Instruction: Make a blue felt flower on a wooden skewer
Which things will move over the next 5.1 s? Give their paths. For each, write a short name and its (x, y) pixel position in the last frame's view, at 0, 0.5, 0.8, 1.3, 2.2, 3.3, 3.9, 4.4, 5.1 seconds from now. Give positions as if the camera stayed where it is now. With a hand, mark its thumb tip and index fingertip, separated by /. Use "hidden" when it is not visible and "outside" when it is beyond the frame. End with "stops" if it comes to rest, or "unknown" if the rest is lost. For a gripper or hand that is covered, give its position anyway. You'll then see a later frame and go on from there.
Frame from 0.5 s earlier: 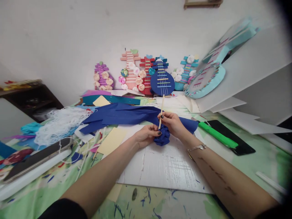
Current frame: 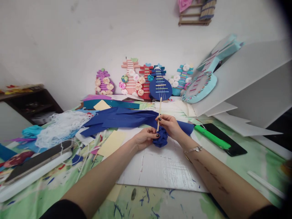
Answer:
blue felt flower: (160, 137) (159, 135) (157, 135) (154, 136) (159, 137) (164, 138) stops
wooden skewer: (159, 115) (163, 112) (161, 113) (162, 116) hidden hidden (170, 157) stops
left hand: (161, 136)/(153, 134) (158, 133)/(152, 132) (158, 128)/(156, 129) (155, 129)/(153, 130) (159, 131)/(158, 129) (161, 137)/(162, 129) (164, 131)/(162, 129) (161, 135)/(165, 128) (160, 135)/(165, 130)
right hand: (158, 119)/(157, 120) (160, 116)/(160, 118) (158, 117)/(159, 119) (161, 115)/(162, 117) (162, 140)/(160, 127) (166, 141)/(164, 131) (164, 135)/(164, 131) (165, 134)/(165, 131) (163, 138)/(164, 133)

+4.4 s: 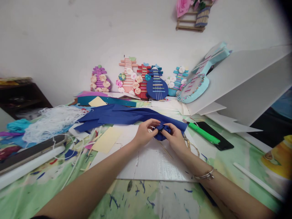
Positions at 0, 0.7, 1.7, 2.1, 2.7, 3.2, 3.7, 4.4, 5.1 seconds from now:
right hand: (161, 129)/(162, 127) (159, 133)/(161, 128) (160, 131)/(162, 126) (160, 132)/(164, 130) (161, 133)/(164, 131) (160, 136)/(163, 128) (162, 132)/(161, 126) stops

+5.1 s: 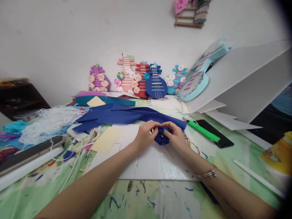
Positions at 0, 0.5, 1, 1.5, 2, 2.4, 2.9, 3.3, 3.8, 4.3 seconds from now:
blue felt flower: (162, 136) (161, 135) (162, 134) (162, 135) (160, 135) (159, 134) (160, 134) (160, 135) (159, 130) (160, 132)
left hand: (156, 128)/(162, 128) (157, 127)/(160, 128) (159, 131)/(160, 123) (158, 130)/(159, 129) (158, 129)/(159, 124) (156, 129)/(158, 125) (157, 131)/(160, 128) (157, 132)/(162, 129) (153, 129)/(158, 124) (158, 131)/(157, 132)

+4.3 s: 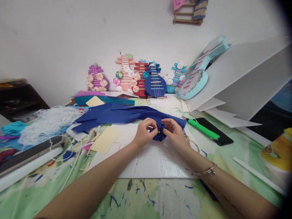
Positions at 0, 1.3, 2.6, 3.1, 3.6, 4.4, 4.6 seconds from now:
left hand: (158, 129)/(157, 130) (163, 129)/(159, 126) (161, 130)/(157, 127) (156, 129)/(158, 126) stops
right hand: (162, 129)/(162, 122) (161, 127)/(161, 126) (161, 129)/(161, 128) (164, 129)/(163, 130) (162, 130)/(161, 125) stops

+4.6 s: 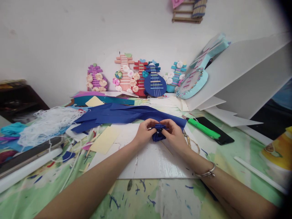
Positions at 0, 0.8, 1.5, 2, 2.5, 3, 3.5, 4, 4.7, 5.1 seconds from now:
left hand: (158, 130)/(158, 125) (160, 130)/(156, 123) (161, 128)/(157, 123) (159, 126)/(155, 122) (162, 126)/(158, 125) (160, 124)/(157, 126) (157, 127)/(158, 125) (155, 130)/(157, 127) (161, 129)/(158, 124) (158, 127)/(157, 125)

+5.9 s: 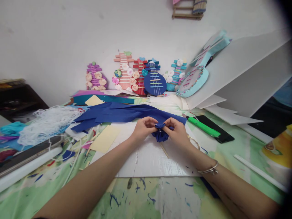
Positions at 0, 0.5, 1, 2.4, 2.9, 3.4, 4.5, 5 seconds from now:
left hand: (161, 129)/(157, 124) (156, 129)/(158, 125) (153, 127)/(158, 120) (159, 133)/(159, 120) (158, 128)/(158, 123) (159, 129)/(159, 123) (155, 121)/(155, 120) (159, 126)/(161, 124)
right hand: (162, 126)/(163, 127) (165, 129)/(162, 129) (159, 129)/(161, 120) (164, 128)/(163, 126) (163, 127)/(163, 123) (163, 127)/(162, 125) (167, 129)/(165, 126) (162, 127)/(162, 126)

